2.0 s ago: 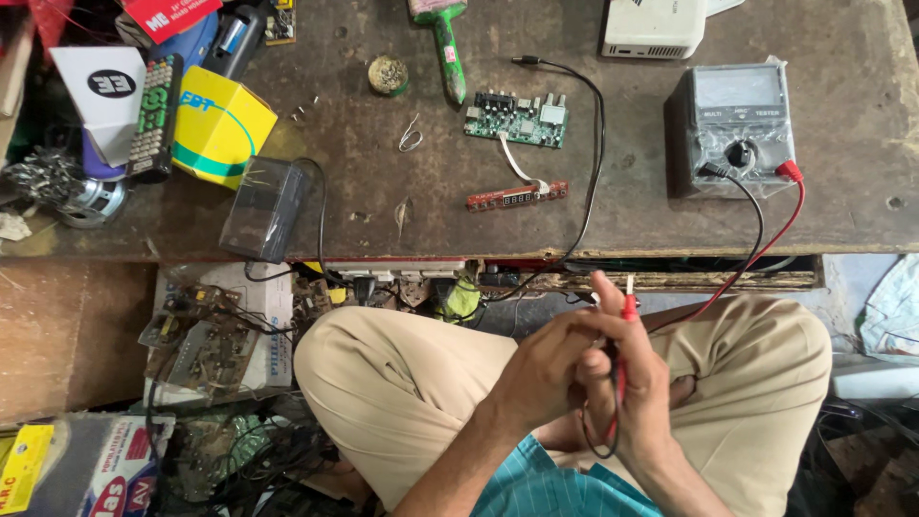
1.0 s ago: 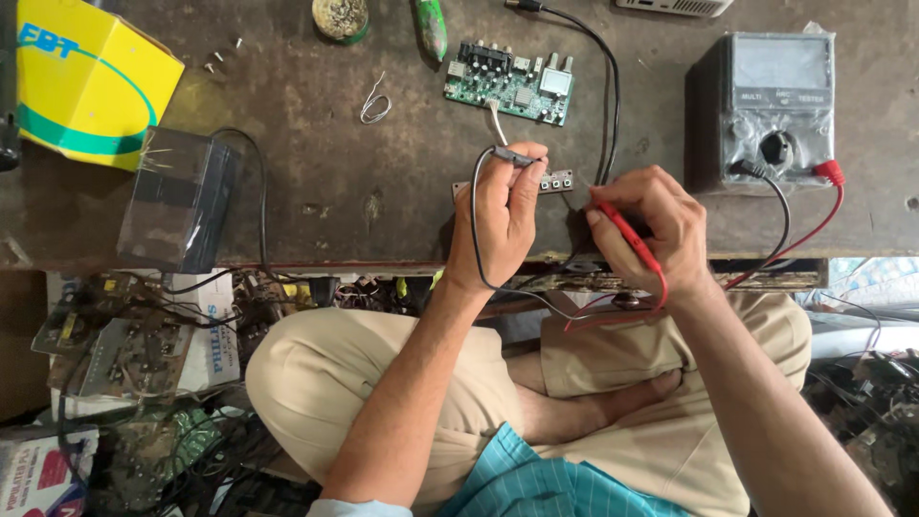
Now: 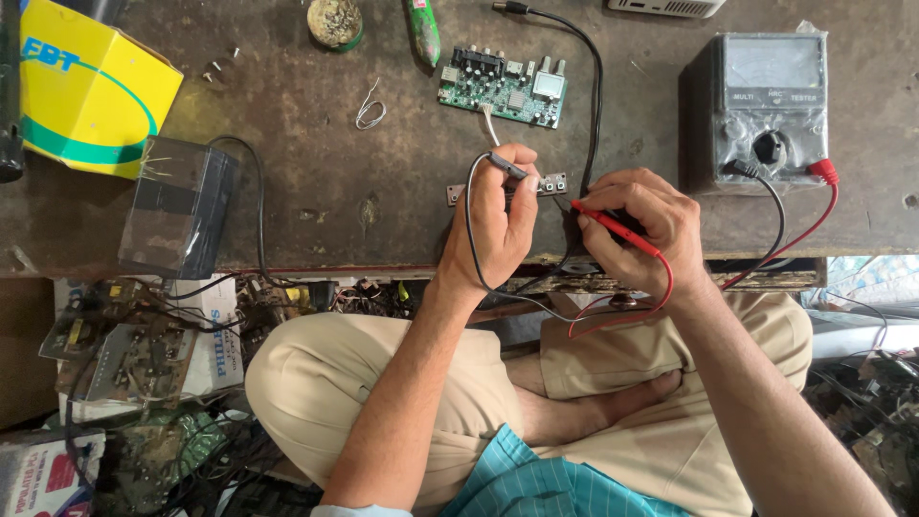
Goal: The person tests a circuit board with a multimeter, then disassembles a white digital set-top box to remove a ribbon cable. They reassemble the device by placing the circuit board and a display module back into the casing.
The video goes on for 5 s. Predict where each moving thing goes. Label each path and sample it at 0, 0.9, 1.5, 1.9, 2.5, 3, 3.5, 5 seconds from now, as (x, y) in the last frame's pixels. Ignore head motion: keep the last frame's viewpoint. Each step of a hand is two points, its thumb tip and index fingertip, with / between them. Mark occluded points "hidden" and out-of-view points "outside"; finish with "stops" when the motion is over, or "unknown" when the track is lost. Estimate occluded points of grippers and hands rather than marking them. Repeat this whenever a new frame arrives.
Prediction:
red multimeter probe: (615, 227) (614, 224) (609, 207) (639, 276) hidden hidden (767, 12) (767, 12)
black multimeter probe: (508, 167) (514, 170) (513, 180) (559, 355) hidden hidden outside outside
narrow display module with ribbon cable: (540, 185) (540, 185) (540, 185) (540, 185) (540, 185) (540, 185) (517, 182) (473, 143)
left hand: (530, 182)/(527, 155) (534, 184)/(529, 165) (531, 191)/(528, 164) (558, 383)/(567, 361) (532, 422)/(538, 376) (473, 256)/(469, 237) (512, 193)/(514, 162) (466, 157)/(456, 121)
right hand: (588, 218)/(593, 205) (586, 216)/(588, 204) (587, 210)/(593, 198) (606, 335)/(587, 277) (827, 388)/(812, 374) (848, 283)/(846, 282) (823, 264)/(827, 267) (718, 365)/(708, 394)

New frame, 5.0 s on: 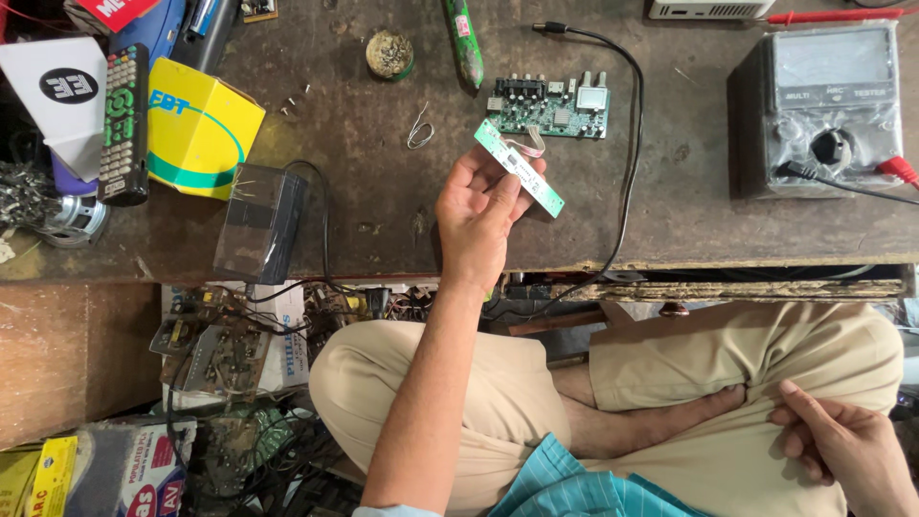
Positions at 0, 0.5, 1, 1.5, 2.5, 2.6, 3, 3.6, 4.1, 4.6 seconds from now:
narrow display module with ribbon cable: (518, 168) (517, 169) (560, 176) (538, 207) (488, 205) stops
green main circuit board: (547, 108) (547, 108) (547, 108) (547, 108) (547, 108) (547, 108) (547, 108) (547, 108) (547, 108) (515, 81)
left hand: (514, 179)/(505, 147) (512, 176)/(505, 147) (544, 197)/(545, 171) (508, 210)/(539, 190) (440, 319)/(422, 308) (441, 319)/(420, 308) (489, 339)/(504, 340) (564, 398)/(558, 394) (556, 387)/(564, 386) (518, 349)/(536, 348)
right hand: (790, 389)/(779, 420) (786, 390)/(774, 419) (779, 390)/(769, 417) (785, 394)/(771, 421) (764, 397)/(753, 419) (761, 397)/(751, 419) (756, 396)/(745, 409) (557, 351)/(579, 351) (578, 378)/(572, 374) (547, 96)/(564, 47)

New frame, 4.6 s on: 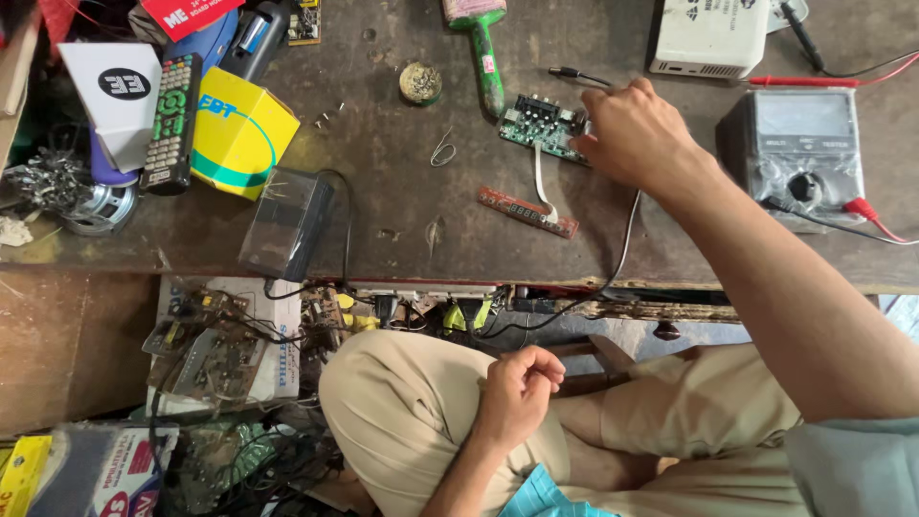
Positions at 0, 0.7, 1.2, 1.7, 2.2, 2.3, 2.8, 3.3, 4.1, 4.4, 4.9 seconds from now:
narrow display module with ribbon cable: (527, 211) (503, 183) (534, 232) (527, 236) (505, 203) (515, 203) (511, 221) (518, 221) (535, 230) (533, 239) (521, 189)
green main circuit board: (549, 129) (574, 137) (593, 219) (594, 237) (577, 246) (581, 251) (552, 249) (548, 252) (565, 274) (556, 279) (585, 272)
left hand: (543, 370)/(560, 370) (596, 330)/(598, 307) (617, 247)/(611, 222) (613, 255)/(606, 233) (597, 256)/(540, 196) (591, 251)/(556, 202) (554, 243)/(547, 216) (551, 248)/(550, 224) (565, 266)/(565, 239) (557, 271)/(563, 252) (612, 293)/(573, 207)
right hand: (577, 142)/(592, 103) (614, 145)/(603, 145) (628, 282)/(608, 248) (649, 260)/(626, 243) (636, 272)/(610, 257) (634, 273)/(611, 260) (608, 297)/(585, 277) (602, 298)/(579, 278) (638, 261)/(618, 232) (635, 267)/(614, 232) (628, 271)/(599, 247)

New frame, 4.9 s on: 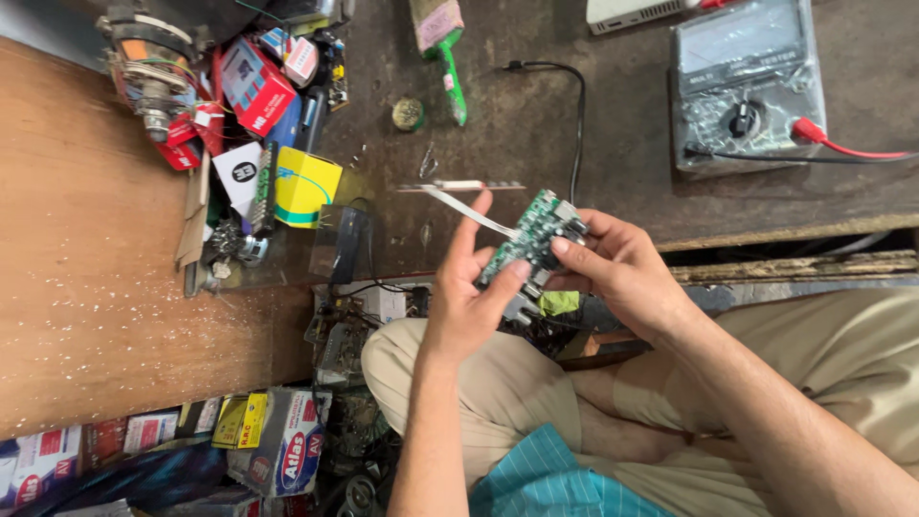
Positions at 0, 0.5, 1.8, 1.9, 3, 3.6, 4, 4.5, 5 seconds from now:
narrow display module with ribbon cable: (459, 185) (452, 203) (425, 210) (424, 211) (435, 206) (440, 200) (440, 200) (442, 205) (439, 211)
green main circuit board: (533, 248) (529, 270) (524, 266) (523, 265) (529, 247) (528, 250) (528, 251) (524, 264) (532, 272)
left hand: (523, 266)/(485, 194) (489, 239)/(479, 205) (493, 237)/(462, 213) (490, 236)/(461, 212) (511, 258)/(468, 201) (512, 257)/(469, 198) (508, 259)/(466, 198) (507, 273)/(465, 204) (531, 303)/(468, 203)
right hand: (565, 242)/(547, 223) (559, 250)/(541, 232) (547, 262)/(533, 228) (548, 260)/(533, 229) (564, 242)/(551, 213) (558, 245)/(547, 216) (558, 246)/(546, 216) (575, 232)/(554, 217) (572, 238)/(545, 230)

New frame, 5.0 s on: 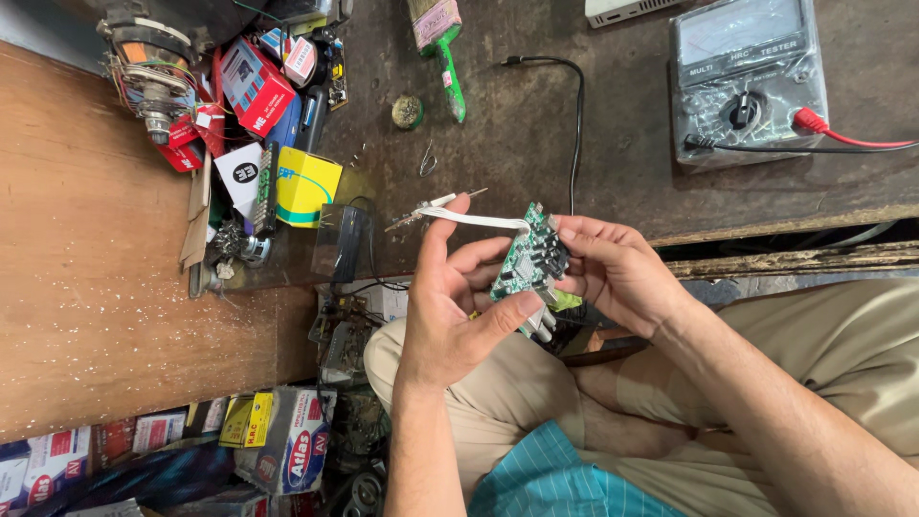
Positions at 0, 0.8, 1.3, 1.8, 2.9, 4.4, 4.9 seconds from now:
narrow display module with ribbon cable: (435, 208) (425, 202) (425, 203) (522, 172) (567, 185) (538, 155) (541, 82)
green main circuit board: (530, 267) (519, 278) (517, 277) (519, 228) (506, 239) (481, 213) (483, 185)
left hand: (529, 299)/(464, 199) (491, 286)/(444, 202) (490, 279)/(445, 205) (434, 242)/(464, 212) (460, 226)/(474, 223) (456, 209)/(445, 192) (475, 132)/(432, 110)
right hand: (571, 231)/(543, 224) (564, 238)/(543, 207) (564, 237)/(542, 209) (569, 234)/(560, 186) (554, 244)/(538, 233) (549, 255)/(539, 231) (547, 248)/(540, 236)

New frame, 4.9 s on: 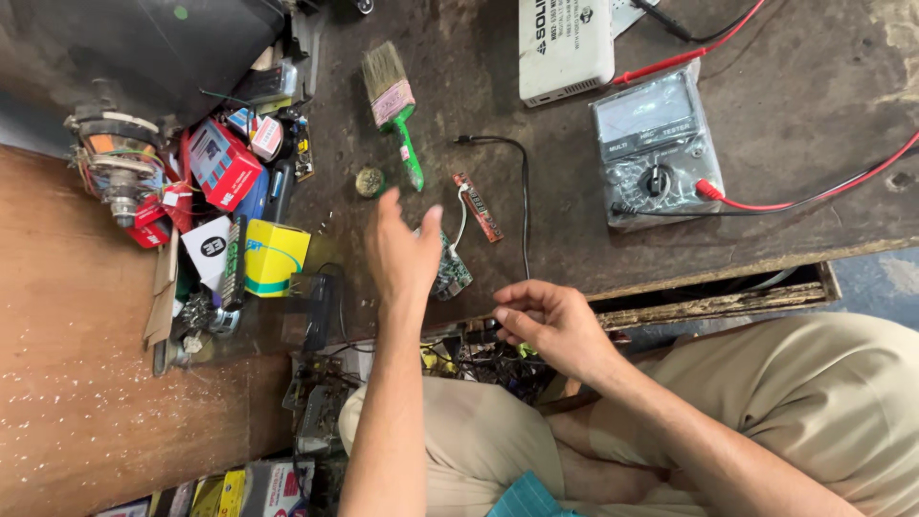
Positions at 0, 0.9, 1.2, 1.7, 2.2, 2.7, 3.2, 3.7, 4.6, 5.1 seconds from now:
white set-top box casing: (564, 43) (519, 47) (486, 238) (465, 207) (493, 188) (503, 223) (510, 225) (523, 204) stops
left hand: (434, 212)/(394, 193) (510, 137)/(433, 9) (438, 309)/(423, 182) (447, 291)/(393, 166) (512, 242)/(415, 189) (452, 246)/(451, 213) (444, 225)/(457, 209) (449, 199)/(464, 188) (448, 211)/(463, 190) (453, 210)/(463, 189)
right hand: (503, 315)/(497, 303) (515, 304)/(508, 287) (579, 256)/(560, 212) (552, 271)/(571, 185) (536, 275)/(546, 203) (584, 215)/(548, 224) (560, 237)/(553, 189) (573, 211)/(558, 172) (567, 217)/(559, 170) (567, 216)/(558, 170)

